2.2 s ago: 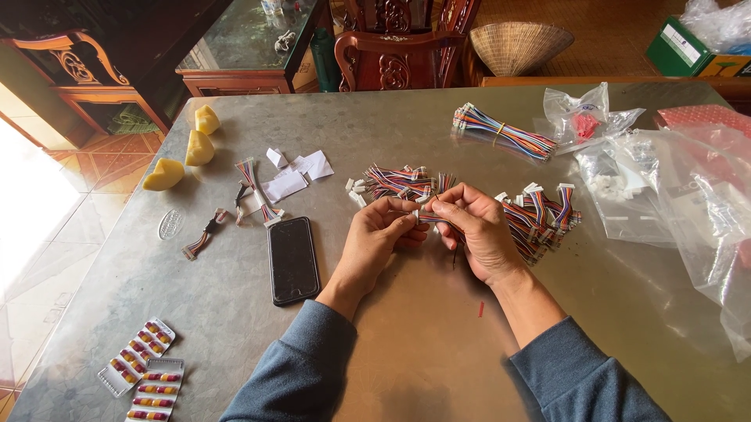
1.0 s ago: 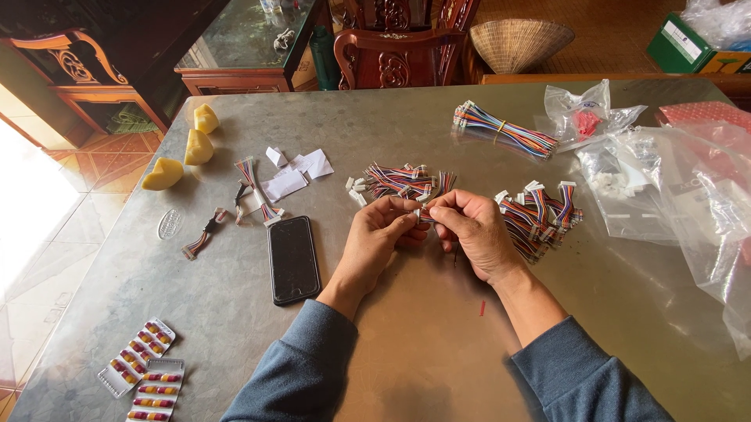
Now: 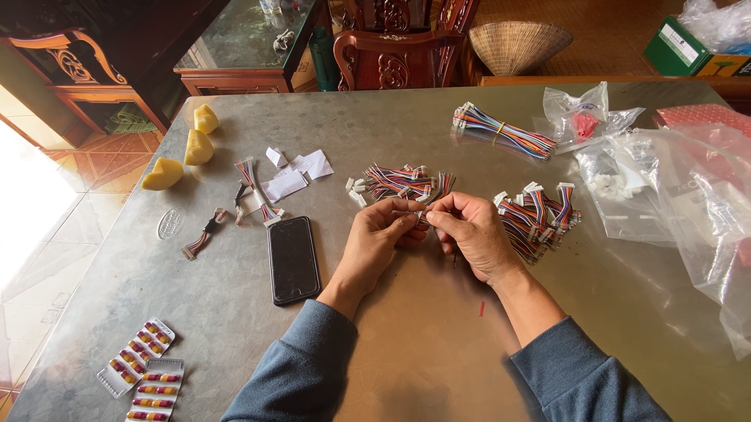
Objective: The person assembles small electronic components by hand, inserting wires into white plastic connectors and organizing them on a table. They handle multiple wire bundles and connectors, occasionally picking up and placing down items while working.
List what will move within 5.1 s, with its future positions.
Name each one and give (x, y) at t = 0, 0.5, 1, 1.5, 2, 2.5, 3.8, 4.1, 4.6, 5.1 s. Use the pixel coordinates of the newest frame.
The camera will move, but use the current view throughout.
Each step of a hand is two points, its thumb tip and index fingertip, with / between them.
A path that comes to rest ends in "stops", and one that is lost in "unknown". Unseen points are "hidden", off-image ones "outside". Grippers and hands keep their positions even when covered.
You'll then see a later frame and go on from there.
multicolored wire harness with white connector: (427, 218) (426, 216) (502, 207) hidden hidden hidden hidden hidden hidden hidden
loose black wire: hidden hidden (444, 262) (444, 262) (444, 262) (444, 262) (439, 234) hidden hidden hidden
left hand: (415, 215)/(423, 205) (415, 219)/(424, 207) (382, 215)/(391, 203) (397, 219)/(404, 211) (413, 228)/(414, 215) (399, 227)/(390, 255) (384, 212)/(385, 197) (390, 211)/(389, 197) (390, 219)/(387, 184) (400, 222)/(390, 179)
right hand: (429, 218)/(433, 222) (425, 215)/(427, 215) (495, 196)/(498, 194) (436, 213)/(418, 205) (437, 219)/(439, 217) (446, 198)/(447, 196) (438, 238)/(437, 230) (445, 221)/(439, 216) (572, 202)/(567, 197) (428, 211)/(431, 208)

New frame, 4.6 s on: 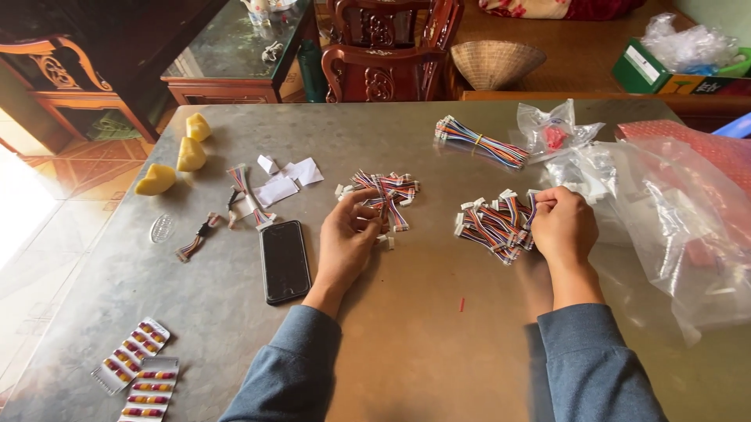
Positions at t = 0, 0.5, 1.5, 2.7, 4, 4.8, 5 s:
multicolored wire bundle with white connector: (397, 216) (397, 216) (405, 214) (409, 212) (421, 208) (415, 210) (414, 209)
small white plastic connector: (384, 237) hidden hidden hidden (405, 223) (394, 212) (394, 212)
left hand: (378, 222)/(375, 190) (387, 225)/(378, 185) (402, 246)/(404, 198) (396, 221)/(382, 177) (401, 225)/(396, 216) (388, 210)/(393, 202) (389, 210)/(394, 204)
right hand: (543, 207)/(539, 203) (413, 213)/(416, 211) (398, 225)/(404, 225) (417, 198)/(422, 210) (411, 218)/(413, 213) (404, 220)/(410, 218) (404, 221)/(409, 218)

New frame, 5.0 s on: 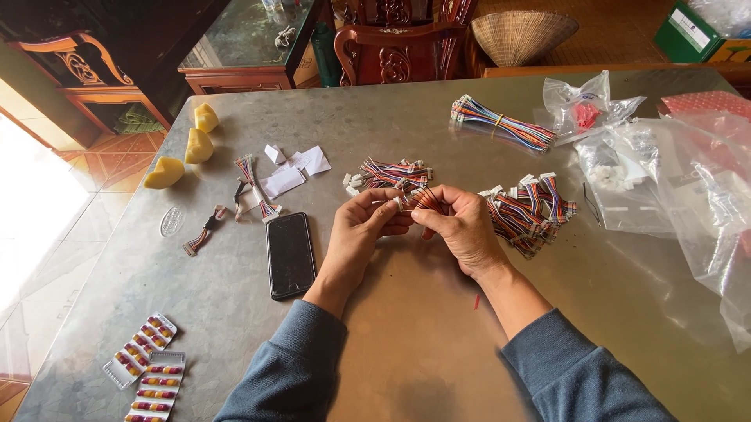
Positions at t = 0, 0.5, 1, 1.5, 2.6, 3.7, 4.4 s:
left hand: (394, 201)/(400, 194) (396, 204)/(400, 196) (401, 204)/(406, 198) (403, 213)/(408, 192) stops

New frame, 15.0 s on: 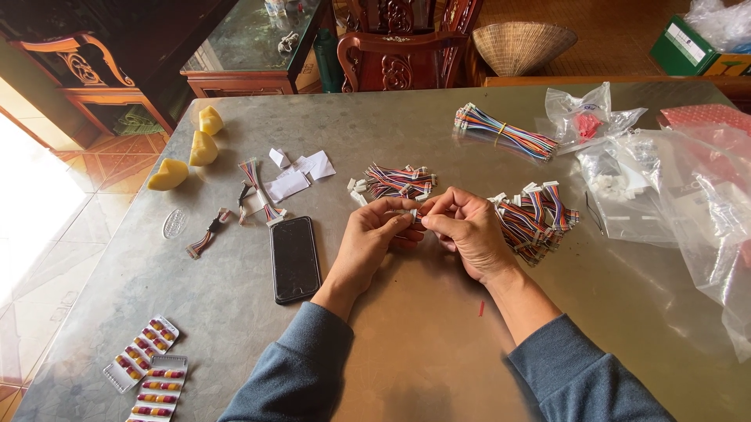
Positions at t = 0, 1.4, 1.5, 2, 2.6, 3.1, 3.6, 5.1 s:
multicolored wire bundle with bare terminals: hidden (405, 202) (409, 205) (425, 213) (443, 201) (433, 201) (442, 201) (448, 202)
left hand: (411, 216)/(418, 204) (395, 234)/(398, 228) (398, 235)/(400, 226) (394, 230)/(394, 214) (419, 241)/(419, 215) (410, 225)/(416, 216) (424, 231)/(414, 215) (413, 235)/(407, 223)
right hand: (423, 223)/(431, 220) (408, 218)/(419, 211) (412, 221)/(421, 217) (430, 227)/(431, 218) (416, 216)/(428, 217) (412, 215)/(424, 218) (423, 205)/(430, 209) (437, 195)/(438, 193)

